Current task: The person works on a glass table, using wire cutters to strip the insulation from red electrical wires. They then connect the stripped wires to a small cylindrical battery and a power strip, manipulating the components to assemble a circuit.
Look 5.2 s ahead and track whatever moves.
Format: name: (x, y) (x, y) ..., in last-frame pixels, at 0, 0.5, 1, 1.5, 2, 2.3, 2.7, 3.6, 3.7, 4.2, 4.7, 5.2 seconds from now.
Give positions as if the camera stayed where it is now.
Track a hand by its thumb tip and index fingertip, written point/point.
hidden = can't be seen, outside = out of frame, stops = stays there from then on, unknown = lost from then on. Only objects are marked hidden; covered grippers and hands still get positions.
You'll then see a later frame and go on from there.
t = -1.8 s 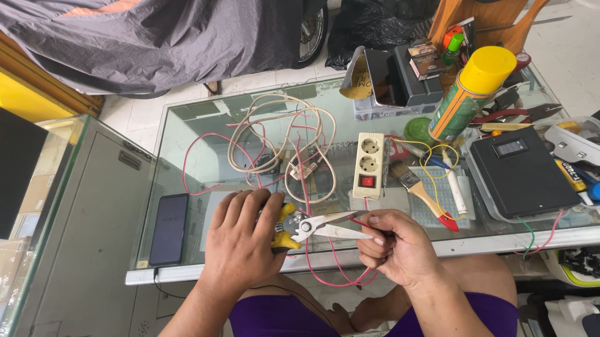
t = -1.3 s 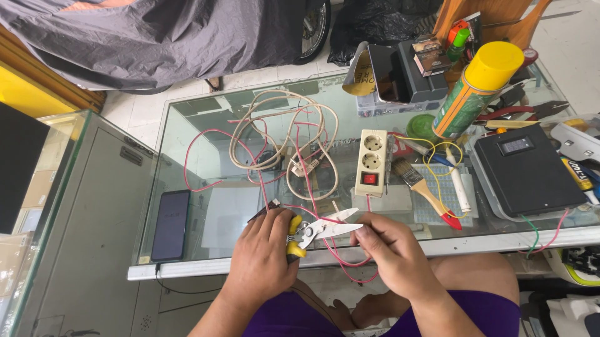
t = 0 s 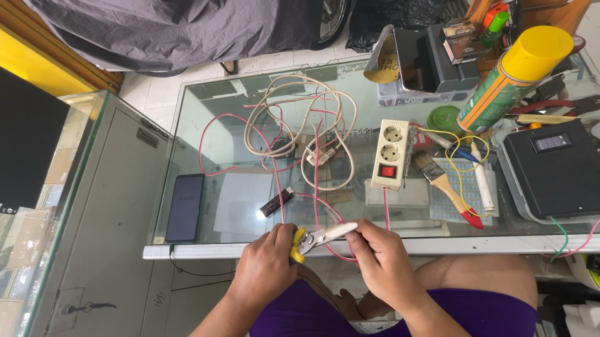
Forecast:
yellow-handled wire cutters: (309, 241) (275, 231) (302, 205) (281, 204) (259, 224) (273, 251) (284, 260) (299, 248) (299, 246) (297, 242) stops
long red wire: (337, 253) (330, 253) (335, 248) (341, 240) (337, 227) (336, 219) (342, 192) (349, 189) stops
left hand: (286, 255)/(292, 236) (296, 248)/(291, 223) (326, 223)/(327, 213) (319, 221)/(313, 208) (302, 220)/(288, 212) (307, 243)/(299, 235) (285, 296)/(282, 257) (291, 275)/(284, 255) (289, 273)/(282, 250) (276, 274)/(274, 256) (270, 270)/(272, 248) (266, 266)/(270, 253)
right hand: (349, 234)/(338, 238) (347, 231)/(336, 234) (348, 238)/(335, 241) (366, 235)/(348, 237) (345, 255)/(328, 262) (344, 208)/(331, 222) (340, 197)/(332, 205) (346, 193)/(341, 197) (347, 193)/(340, 196) (345, 193)/(340, 200) (344, 196)/(341, 203) (342, 196)/(342, 205)

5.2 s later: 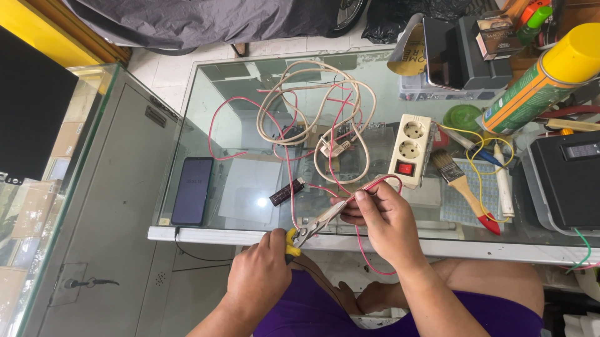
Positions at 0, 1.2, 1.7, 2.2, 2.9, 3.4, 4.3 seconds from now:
yellow-handled wire cutters: (304, 233) (303, 228) (263, 211) (315, 203) (298, 191) (237, 186) (234, 189)
long red wire: (366, 188) (365, 191) (374, 197) (358, 199) (348, 200) (336, 235) (363, 204)
left hand: (271, 259)/(277, 245) (272, 248)/(278, 232) (277, 235)/(262, 217) (328, 227)/(324, 216) (315, 213)/(313, 196) (263, 204)/(258, 192) (252, 206)/(222, 196)
right hand: (358, 194)/(357, 203) (359, 197)/(364, 213) (364, 201)/(367, 203) (350, 208)/(350, 208) (348, 223)/(342, 198) (409, 241)/(399, 240) (388, 219)/(381, 213)

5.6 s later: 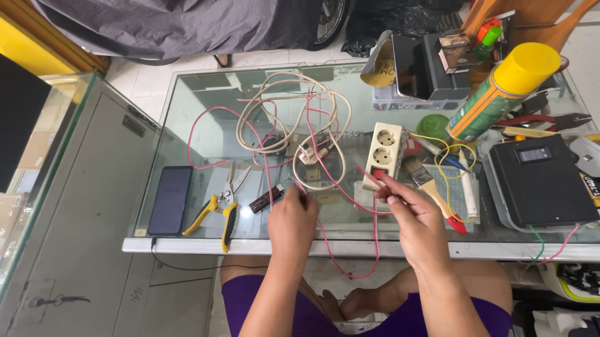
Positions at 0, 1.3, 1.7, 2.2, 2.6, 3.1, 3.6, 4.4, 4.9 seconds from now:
long red wire: (361, 207) (351, 197) (349, 197) (348, 197) (349, 198) (347, 197) (349, 197) (348, 197) (345, 191)
red power strip lead wire: (352, 278) (342, 263) (341, 261) (341, 262) (341, 261) (339, 262) (343, 266) (343, 252) (340, 251)
left hand: (309, 199)/(303, 206) (322, 211)/(322, 218) (318, 208)/(318, 210) (321, 210)/(320, 211) (322, 210)/(321, 210) (321, 207)/(322, 208) (328, 209)/(322, 196) (329, 218)/(330, 207) (321, 215)/(321, 203)
right hand: (390, 200)/(385, 176) (370, 198)/(369, 193) (368, 197)/(367, 193) (369, 199)/(368, 194) (369, 198)/(369, 194) (369, 197)/(369, 193) (372, 200)/(370, 195) (371, 200)/(370, 196) (364, 192)/(360, 186)

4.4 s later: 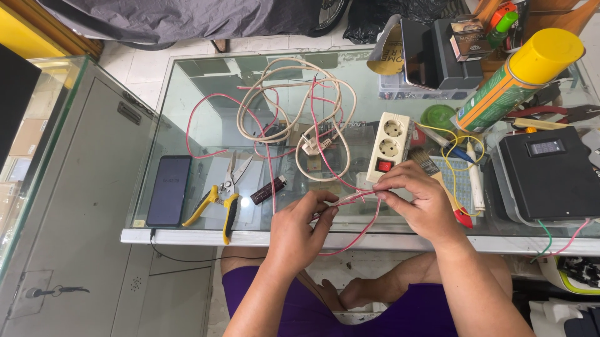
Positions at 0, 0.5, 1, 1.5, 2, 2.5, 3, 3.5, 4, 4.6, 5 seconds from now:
yellow-handled wire cutters: (224, 192) (224, 192) (224, 192) (224, 192) (223, 189) (282, 219) (307, 223) (303, 223) (306, 225) (302, 221) (219, 185)
long red wire: (354, 189) (351, 183) (338, 178) (327, 178) (335, 181) (339, 185) (341, 187) (339, 187) (339, 187) (336, 185) (339, 190)
red power strip lead wire: (349, 246) (346, 246) (342, 258) (341, 264) (375, 277) (378, 279) (378, 282) (375, 282) (376, 283) (373, 279) (365, 270)
left hand: (334, 210)/(335, 200) (325, 208)/(325, 196) (319, 205)/(316, 204) (310, 223)/(305, 197) (234, 222)/(192, 192) (268, 243)/(263, 193) (281, 250)/(291, 194) (280, 254)/(292, 197) (282, 255)/(296, 199) (285, 256)/(290, 214) (233, 203)/(200, 193)
right hand: (377, 193)/(376, 189) (370, 184)/(366, 178) (353, 212)/(347, 206) (343, 203)/(343, 202) (342, 204)/(344, 209) (345, 216)/(345, 219) (336, 220)/(328, 215) (335, 223)/(329, 218) (331, 222)/(326, 218) (338, 220)/(334, 215) (361, 214)/(357, 200)

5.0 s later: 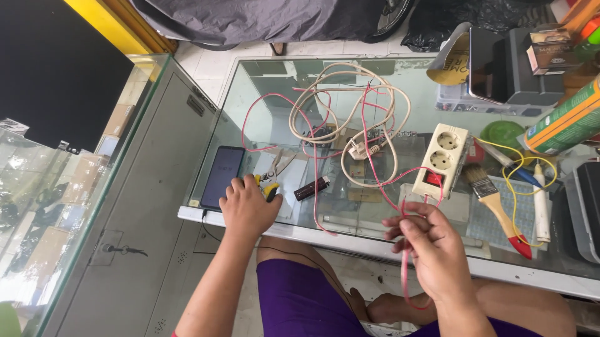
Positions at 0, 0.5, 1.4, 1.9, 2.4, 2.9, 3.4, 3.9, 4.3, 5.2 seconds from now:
long red wire: (386, 197) (390, 194) (397, 205) (401, 207) (387, 198) (389, 196) (397, 205) stops
red power strip lead wire: (405, 281) (404, 277) (421, 280) (421, 289) (398, 276) (417, 285) (434, 307) (437, 312) stops
black lighter: (311, 188) (311, 188) (311, 188) (311, 188) (311, 188) (321, 186) (366, 212) (399, 236) (394, 233) (394, 231)
left hand: (280, 196)/(251, 184) (299, 186)/(298, 169) (389, 229)/(394, 229) (394, 233)/(399, 230) (368, 219)/(371, 218) (319, 198)/(317, 172) (361, 221)/(372, 218) (398, 226)/(402, 247) (389, 220)/(397, 243) (387, 220)/(398, 237)
right hand: (407, 224)/(404, 210) (399, 222)/(394, 213) (401, 228)/(395, 228) (406, 226)/(396, 228) (389, 233)/(378, 227) (403, 219)/(396, 228) (418, 229)/(413, 253) (423, 237)/(418, 263) stops

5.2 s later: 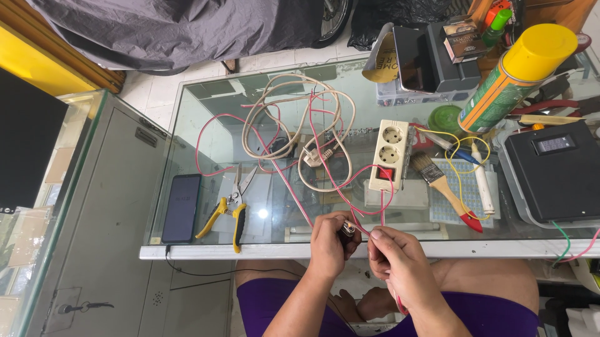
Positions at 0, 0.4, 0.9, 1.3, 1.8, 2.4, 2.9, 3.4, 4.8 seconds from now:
red power strip lead wire: (398, 301) (398, 301) (398, 300) (397, 300) (398, 300) (397, 300) (397, 299) (398, 299) (387, 274)
black lighter: (346, 232) (345, 231) (345, 230) (344, 229) (345, 229) (346, 229) (348, 229) (348, 228) (270, 207)
left hand: (341, 222)/(354, 236) (342, 221)/(352, 237) (339, 219)/(352, 234) (339, 218)/(355, 229) (340, 219)/(353, 232) (342, 219)/(352, 233) (344, 223)/(349, 237) (343, 220)/(350, 236) (278, 213)/(266, 201)
right hand: (373, 232)/(376, 257) (373, 231)/(376, 257) (372, 231)/(375, 256) (372, 230)/(375, 256) (371, 231)/(375, 256) (372, 230)/(375, 255) (372, 230)/(375, 255) (373, 230)/(376, 254) (376, 222)/(362, 233)

